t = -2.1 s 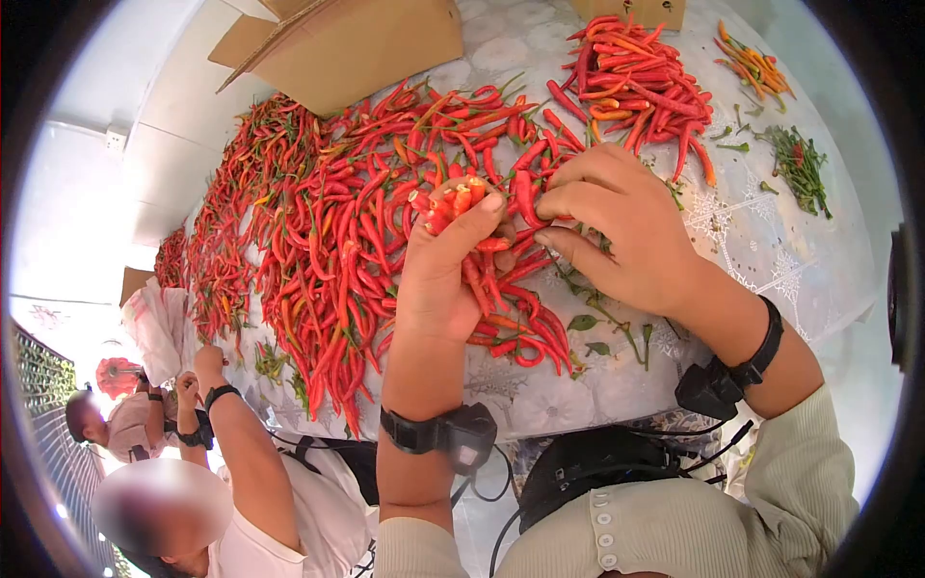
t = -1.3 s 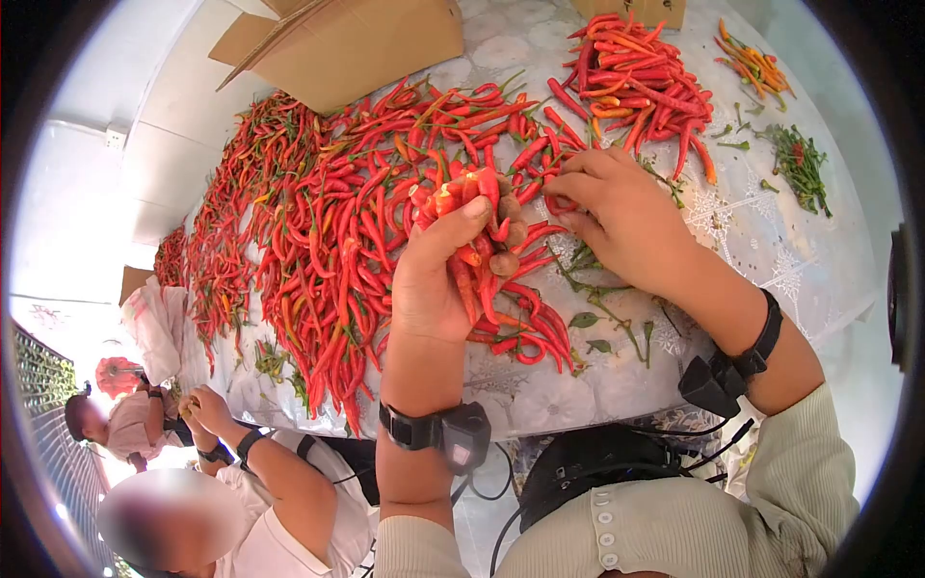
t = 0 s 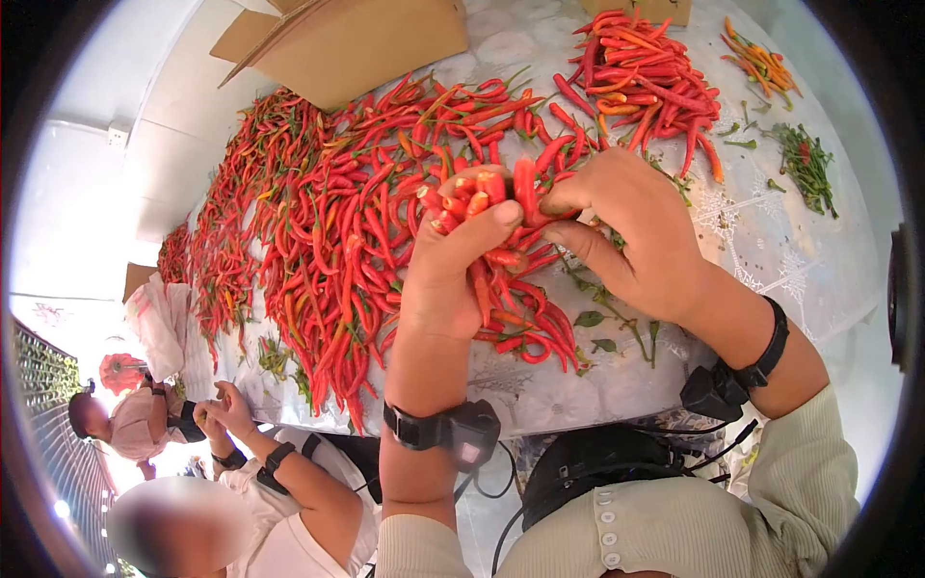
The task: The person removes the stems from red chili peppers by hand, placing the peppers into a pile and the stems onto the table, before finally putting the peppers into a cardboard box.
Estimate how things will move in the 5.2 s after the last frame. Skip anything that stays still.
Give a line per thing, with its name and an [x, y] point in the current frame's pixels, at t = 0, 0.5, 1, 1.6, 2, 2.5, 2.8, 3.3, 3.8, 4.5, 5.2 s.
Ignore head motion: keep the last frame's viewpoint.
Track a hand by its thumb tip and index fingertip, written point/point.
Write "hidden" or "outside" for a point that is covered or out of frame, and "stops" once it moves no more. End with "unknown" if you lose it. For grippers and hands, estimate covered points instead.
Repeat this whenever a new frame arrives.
bunch of red chili peppers: [474, 220] [440, 220] [429, 221] [474, 220] [479, 217] [484, 220] [491, 224] [499, 227] [427, 217] [436, 217] [458, 215]
curved red chili pepper: [549, 153] [549, 153] [549, 153] [551, 189] [516, 195] [539, 208] [548, 220] [555, 229] [433, 184] [439, 183] hidden
long red chili pepper: hidden hidden hidden hidden hidden hidden hidden hidden [530, 271] [530, 271] [521, 193]
green chili stem: hidden hidden hidden [556, 155] [536, 185] [573, 195] [576, 196] [578, 206] hidden hidden hidden
left hand: [511, 204]/[499, 175] [424, 206]/[436, 185] [420, 205]/[427, 185] [504, 204]/[506, 190] [518, 206]/[509, 189] [540, 223]/[523, 187] [548, 238]/[532, 197] [549, 245]/[540, 206] [435, 206]/[427, 166] [442, 203]/[434, 171] [484, 193]/[497, 173]
right hand: [559, 236]/[560, 207] [594, 171]/[583, 148] [590, 202]/[581, 178] [579, 216]/[587, 193] [573, 237]/[567, 224] [566, 213]/[562, 195] [564, 208]/[558, 204] [582, 170]/[574, 205] [579, 191]/[578, 174] [570, 247]/[571, 231] [568, 239]/[577, 217]

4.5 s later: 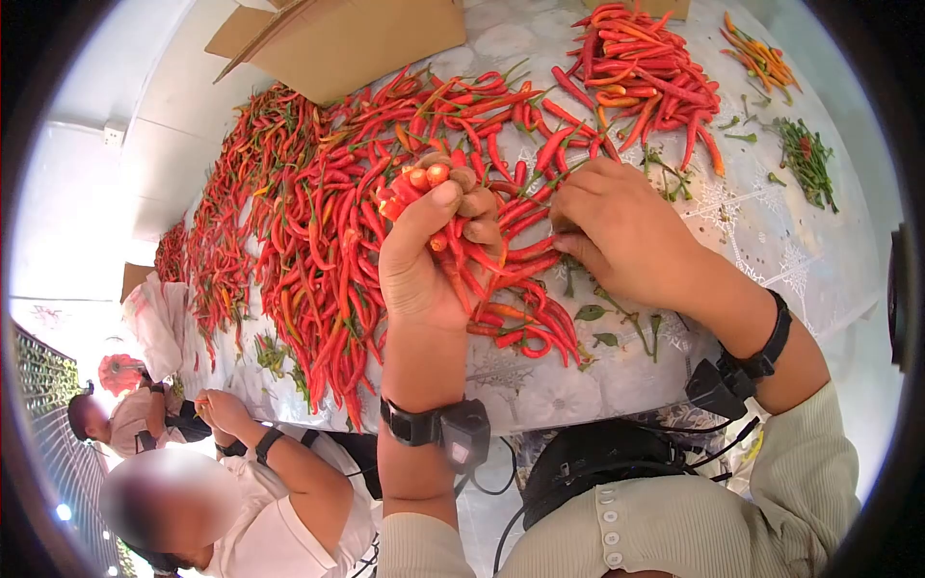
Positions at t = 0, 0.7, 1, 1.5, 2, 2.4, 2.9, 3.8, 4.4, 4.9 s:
bunch of red chili peppers: [434, 208] [457, 207] [468, 204] [487, 207] [494, 211] [497, 212] [506, 215] [430, 208] [468, 205] [476, 202]
long red chili pepper: [532, 267] [521, 183] [520, 189] [544, 203] [553, 208] [558, 212] [568, 218] hidden hidden hidden
orange-red chili pepper: hidden hidden hidden hidden hidden hidden hidden [510, 255] [527, 190] [518, 185]
green chili stem: hidden [455, 133] [465, 140] [571, 171] [573, 172] [574, 177] [574, 193] hidden hidden hidden
left hand: [440, 194]/[431, 162] [483, 183]/[496, 163] [496, 189]/[500, 169] [547, 212]/[509, 171] [555, 224]/[518, 178] [560, 226]/[519, 183] [561, 236]/[527, 185] [415, 184]/[433, 161] [487, 179]/[489, 172] [509, 195]/[495, 168]
right hand: [571, 240]/[571, 223] [569, 230]/[579, 208] [557, 265]/[563, 241] [566, 189]/[574, 175] [567, 179]/[566, 199] [569, 170]/[569, 207] [568, 159]/[572, 198] [552, 305]/[527, 294] [570, 233]/[568, 218] [567, 238]/[550, 208]

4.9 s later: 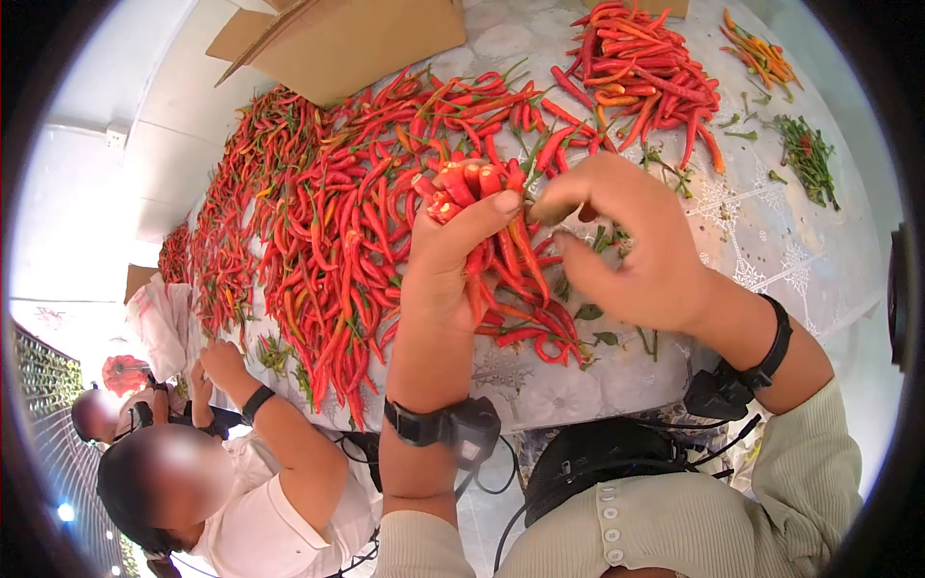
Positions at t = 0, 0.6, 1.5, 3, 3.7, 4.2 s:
bunch of red chili peppers: [474, 202] [482, 208] [487, 206] [496, 220] [476, 216] [428, 210]
orange-red chili pepper: [516, 185] [539, 204] [541, 204] [552, 231] [525, 216] hidden
green chili stem: [532, 162] [561, 178] [557, 192] [564, 213] hidden hidden
left hand: [507, 195]/[493, 169] [542, 220]/[512, 183] [547, 212]/[511, 183] [551, 255]/[518, 192] [513, 239]/[495, 184] [434, 201]/[443, 164]
right hand: [565, 237]/[548, 208] [563, 194]/[555, 183] [580, 206]/[581, 192] [568, 190]/[559, 210] [617, 103]/[609, 118] [559, 272]/[545, 255]

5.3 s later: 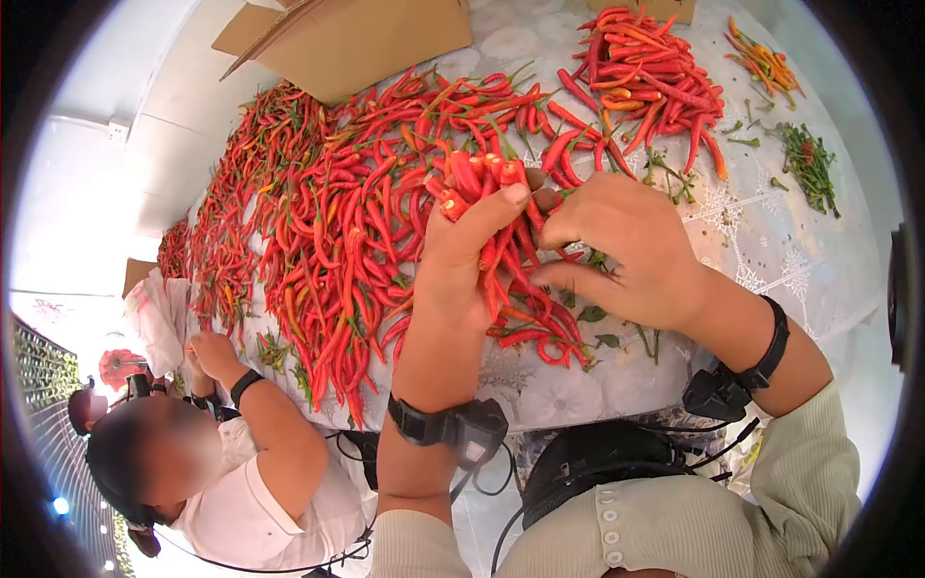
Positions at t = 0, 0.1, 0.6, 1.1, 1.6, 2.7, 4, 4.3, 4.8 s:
bunch of red chili peppers: [481, 197] [487, 197] [507, 204] [504, 206] [506, 208] [408, 208] [492, 199] [513, 201] [616, 33]
slender red chili pepper: [528, 202] [523, 182] [551, 205] [562, 217] [564, 221] hidden hidden hidden hidden
stemless red chili pepper: hidden hidden hidden hidden hidden [519, 185] [545, 193] [562, 198] [670, 69]
green chili stem: [503, 142] [520, 145] [574, 169] [568, 197] [570, 204] hidden hidden hidden hidden
left hand: [518, 186]/[515, 171] [530, 193]/[521, 174] [562, 226]/[530, 180] [561, 224]/[527, 183] [563, 228]/[529, 180] [410, 197]/[416, 163] [534, 204]/[512, 162] [544, 222]/[532, 175] [673, 102]/[589, 9]
right hand: [549, 262]/[561, 241] [551, 271]/[559, 242] [569, 187]/[576, 194] [570, 174]/[580, 209] [565, 174]/[567, 203] [568, 210]/[570, 200] [554, 202]/[563, 185] [563, 219]/[569, 201] [561, 272]/[563, 243]

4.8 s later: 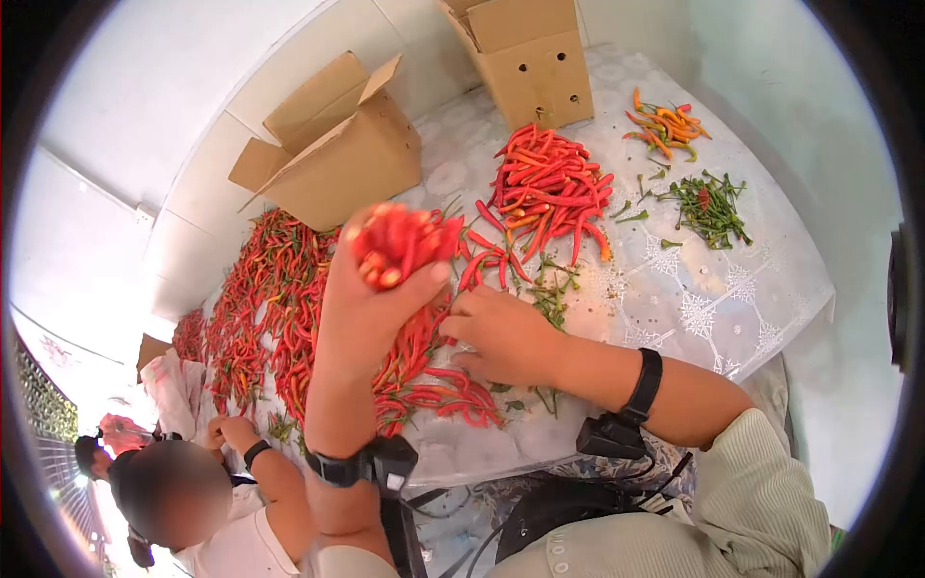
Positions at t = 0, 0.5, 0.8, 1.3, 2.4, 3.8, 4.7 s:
bunch of red chili peppers: [400, 246] [557, 108] [553, 118] [553, 142] hidden hidden hidden
tapered red chili pepper: hidden hidden hidden hidden [452, 343] [422, 311] [417, 300]
long red chili pepper: hidden hidden hidden hidden [459, 342] [460, 324] [431, 336]
left hand: [442, 263]/[410, 216] [545, 126]/[550, 94] [535, 128]/[542, 105] [517, 142]/[511, 109] [387, 299]/[383, 292] [391, 299]/[401, 294] [398, 302]/[409, 296]
right hand: [461, 357]/[459, 338] [473, 366]/[466, 357] [475, 343]/[472, 337] [478, 341]/[476, 336] [476, 340]/[460, 325] [471, 326]/[469, 312] [440, 308]/[451, 310]

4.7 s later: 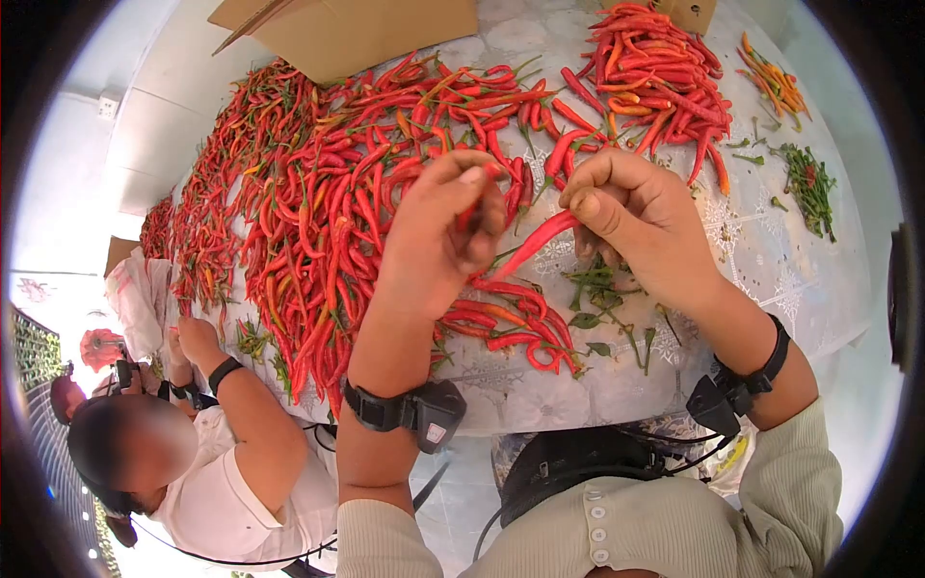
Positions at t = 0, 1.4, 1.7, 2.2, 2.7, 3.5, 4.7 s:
tapered red chili pepper: [483, 176] [517, 227] [519, 233] [516, 237] [468, 210] [389, 172] [427, 180]
long red chili pepper: [536, 241] [522, 250] [538, 248] [546, 249] [426, 170] hidden [445, 187]
curved red chili pepper: hidden hidden hidden hidden [498, 290] [528, 193] [481, 204]
left hand: [473, 174]/[487, 166] [540, 233]/[543, 215] [541, 244]/[544, 219] [541, 251]/[544, 224] [435, 162]/[470, 167] [427, 154]/[446, 169] [479, 192]/[466, 181]
right hand: [571, 198]/[571, 204] [561, 219]/[560, 219] [565, 216]/[557, 221] [571, 207]/[558, 223] [547, 293]/[551, 268] [549, 236]/[544, 221] [564, 290]/[543, 274]

